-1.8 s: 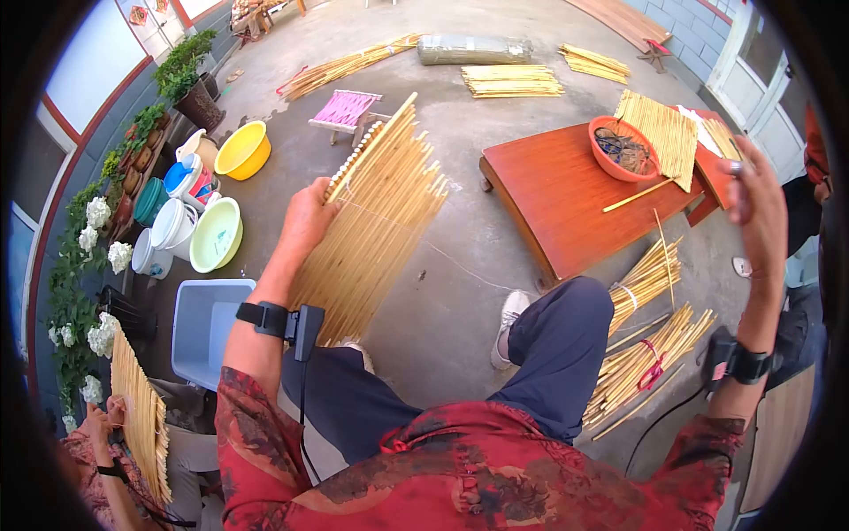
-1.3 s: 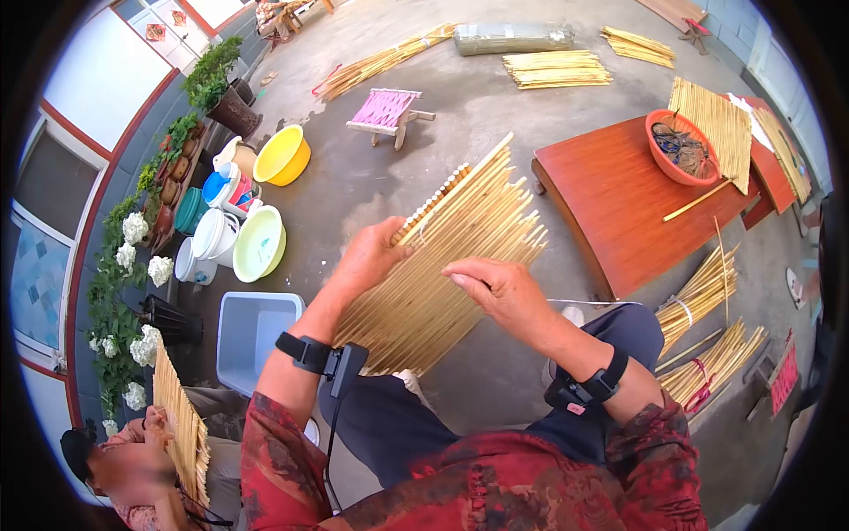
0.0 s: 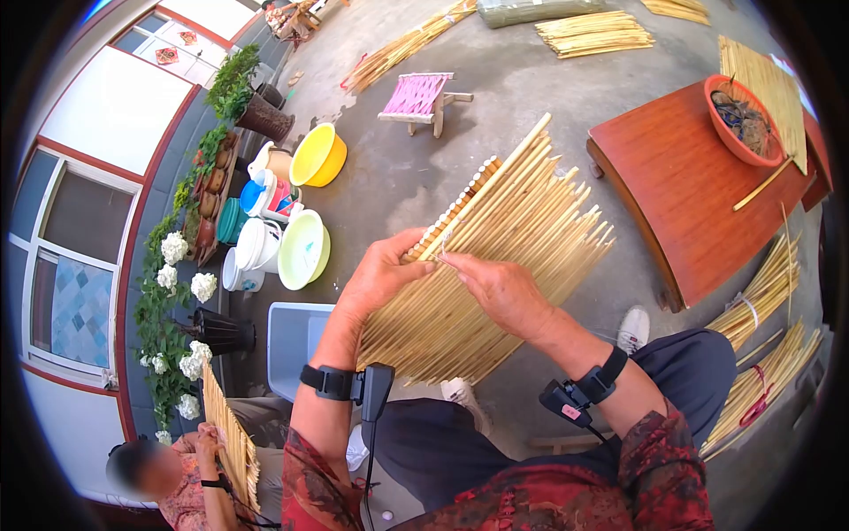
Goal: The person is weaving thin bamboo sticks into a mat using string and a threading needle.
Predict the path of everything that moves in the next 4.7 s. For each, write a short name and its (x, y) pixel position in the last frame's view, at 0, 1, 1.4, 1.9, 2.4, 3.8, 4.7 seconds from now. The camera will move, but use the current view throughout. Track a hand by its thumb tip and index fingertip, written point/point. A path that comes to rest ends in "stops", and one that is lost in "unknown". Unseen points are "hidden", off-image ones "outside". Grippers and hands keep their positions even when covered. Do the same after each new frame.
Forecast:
woven bamboo stick mat: (478, 272) (490, 301) (509, 366) (506, 382) (507, 332) (489, 296) (484, 301)
needle with white string: (442, 259) (489, 294) (562, 388) (589, 432) (532, 323) (471, 286) (469, 285)
left hand: (432, 270)/(436, 237) (464, 321)/(468, 266) (510, 398)/(514, 363) (523, 435)/(532, 404) (483, 342)/(481, 308) (447, 300)/(440, 272) (449, 303)/(440, 273)
right hand: (461, 278)/(447, 257) (508, 316)/(488, 303) (572, 392)/(565, 388) (592, 431)/(581, 422) (533, 332)/(532, 328) (496, 302)/(474, 281) (496, 309)/(472, 286)

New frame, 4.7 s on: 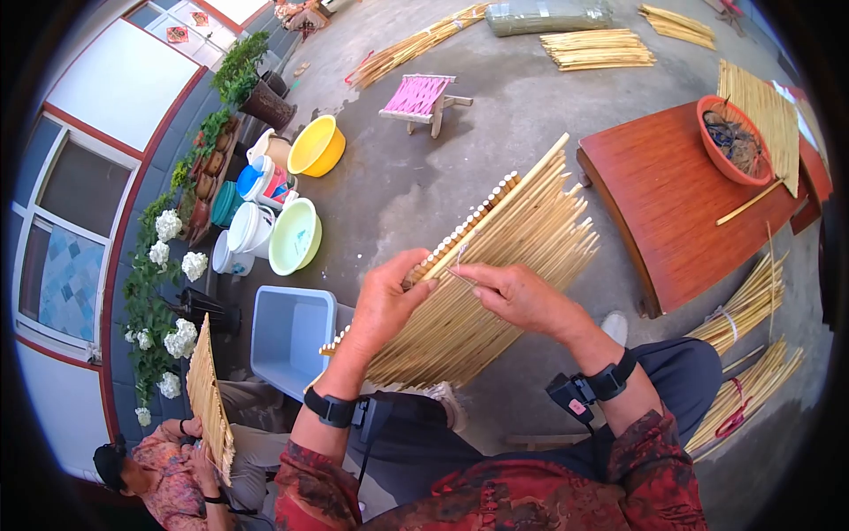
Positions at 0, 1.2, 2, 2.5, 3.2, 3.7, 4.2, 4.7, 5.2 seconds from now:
woven bamboo stick mat: (467, 285) (496, 346) (499, 348) (496, 349) (503, 356) (504, 383) (501, 376) (500, 365) (505, 362)
needle with white string: (454, 268) (534, 341) (534, 346) (533, 346) (551, 351) (579, 416) (578, 415) (564, 381) (561, 368)
left hand: (434, 285)/(427, 256) (506, 351)/(511, 321) (507, 356)/(512, 330) (504, 355)/(509, 328) (522, 369)/(523, 338) (520, 439)/(531, 408) (518, 435)/(531, 400) (522, 394)/(539, 361) (524, 381)/(540, 354)
right hand: (478, 292)/(456, 270) (552, 357)/(542, 342) (543, 357)/(537, 346) (541, 356)/(536, 348) (555, 355)/(547, 354) (587, 417)/(578, 415) (586, 415)/(574, 412) (571, 380)/(558, 381) (564, 362)/(552, 372)

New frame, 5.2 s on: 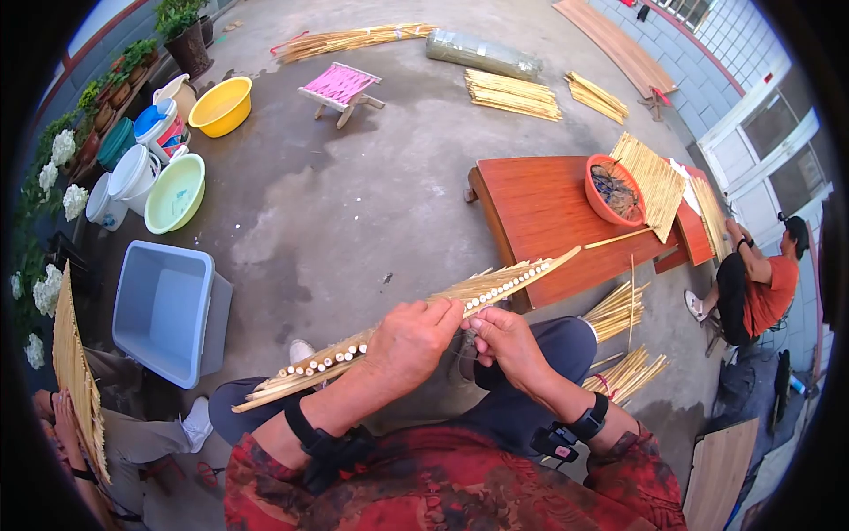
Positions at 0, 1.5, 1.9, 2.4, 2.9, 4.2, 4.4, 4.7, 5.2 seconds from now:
woven bamboo stick mat: (424, 316) (369, 306) (334, 338) (315, 350) (329, 352) (325, 363) (323, 363) (311, 358) (312, 364)
needle with white string: (468, 328) (521, 283) (408, 310) (349, 371) (349, 213) (357, 332) (366, 290) (444, 135) (464, 139)
left hand: (441, 334)/(458, 308) (366, 280)/(382, 265) (326, 341)/(341, 333) (330, 392)/(338, 381) (329, 396)/(338, 387) (338, 366)/(336, 354) (338, 367)/(337, 358) (324, 364)/(312, 345) (336, 375)/(347, 371)
right hand: (472, 322)/(460, 332) (527, 300)/(531, 292) (409, 309)/(415, 318) (346, 369)/(356, 376) (342, 224)/(344, 239) (355, 339)/(361, 333) (373, 273)/(379, 269) (441, 130)/(450, 132) (473, 122)/(481, 122)

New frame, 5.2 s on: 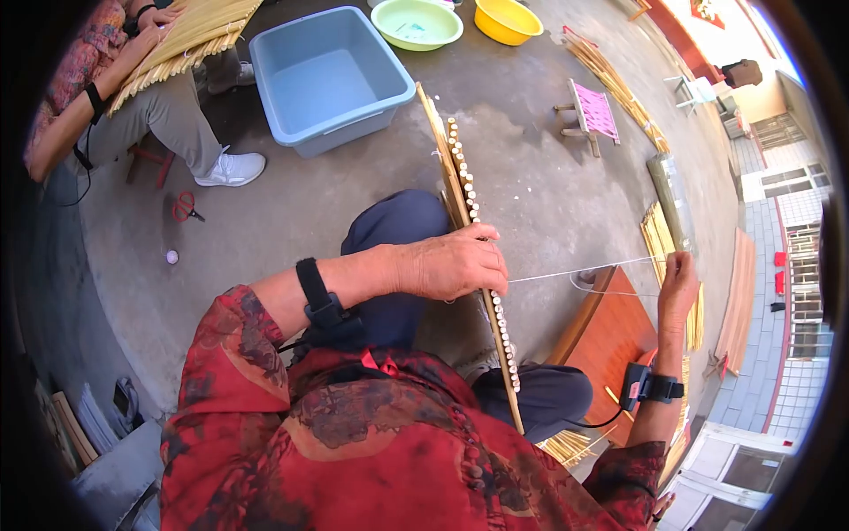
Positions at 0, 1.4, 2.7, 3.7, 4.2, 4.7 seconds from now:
needle with white string: (666, 258) (459, 308) (495, 280) (640, 240) (627, 202) (636, 201)
left hand: (484, 286)/(500, 293) (417, 328)/(415, 333) (473, 290)/(495, 290) (470, 295)/(494, 290) (475, 296)/(489, 289) (472, 295)/(486, 290)
right hand: (680, 257)/(682, 261) (490, 292)/(490, 286) (494, 281)/(495, 282) (644, 236)/(639, 242) (639, 190)/(634, 196) (630, 197)/(624, 204)

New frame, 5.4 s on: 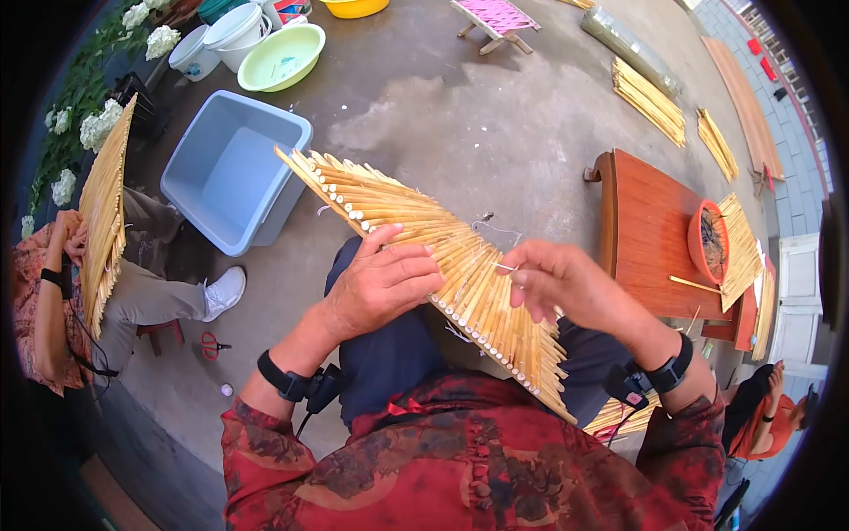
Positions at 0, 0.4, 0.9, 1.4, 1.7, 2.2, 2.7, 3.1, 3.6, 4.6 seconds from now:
woven bamboo stick mat: (451, 268) (450, 256) (460, 254) (457, 255) (450, 253) (442, 243) (437, 230) (435, 233) (431, 232) (422, 231)
needle with white string: (507, 268) (473, 293) (461, 301) (460, 301) (460, 300) (491, 267) (510, 238) (517, 245) (510, 249) (503, 252)
left hand: (422, 294)/(438, 282) (425, 290)/(439, 281) (425, 291)/(439, 282) (424, 293)/(438, 282) (422, 295)/(437, 283) (454, 262)/(466, 243) (470, 251)/(477, 239) (463, 257)/(472, 240) (461, 262)/(466, 242) (457, 258)/(458, 246)
right hand: (508, 282)/(497, 287) (488, 304)/(482, 293) (483, 311)/(470, 301) (486, 304)/(470, 299) (484, 301)/(470, 300) (519, 264)/(496, 263) (522, 246)/(501, 237) (532, 245)/(518, 238) (535, 244)/(516, 240) (527, 251)/(504, 244)

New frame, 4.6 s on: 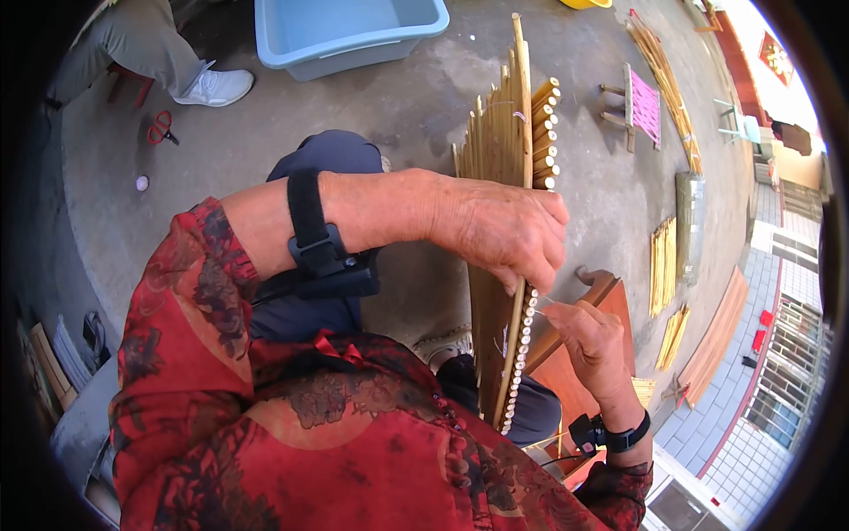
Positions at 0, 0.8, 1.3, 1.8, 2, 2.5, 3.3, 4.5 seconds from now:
woven bamboo stick mat: (508, 239) (502, 240) (505, 234) (506, 239) (507, 238) (516, 237) (519, 241) (521, 257)
needle with white string: (540, 311) (533, 307) (537, 305) (539, 308) (539, 308) (543, 308) (519, 302) (522, 300)
left hand: (515, 289)/(528, 284) (515, 285)/(522, 281) (520, 285)/(523, 281) (519, 287)/(526, 281) (522, 287)/(529, 279) (527, 289)/(536, 281) (532, 294)/(543, 287) (525, 288)/(546, 283)
right hand: (555, 325)/(551, 309) (550, 324)/(546, 307) (545, 321)/(543, 308) (542, 321)/(543, 308) (545, 320)/(545, 306) (558, 323)/(549, 307) (545, 317)/(550, 297) (519, 314)/(564, 266)

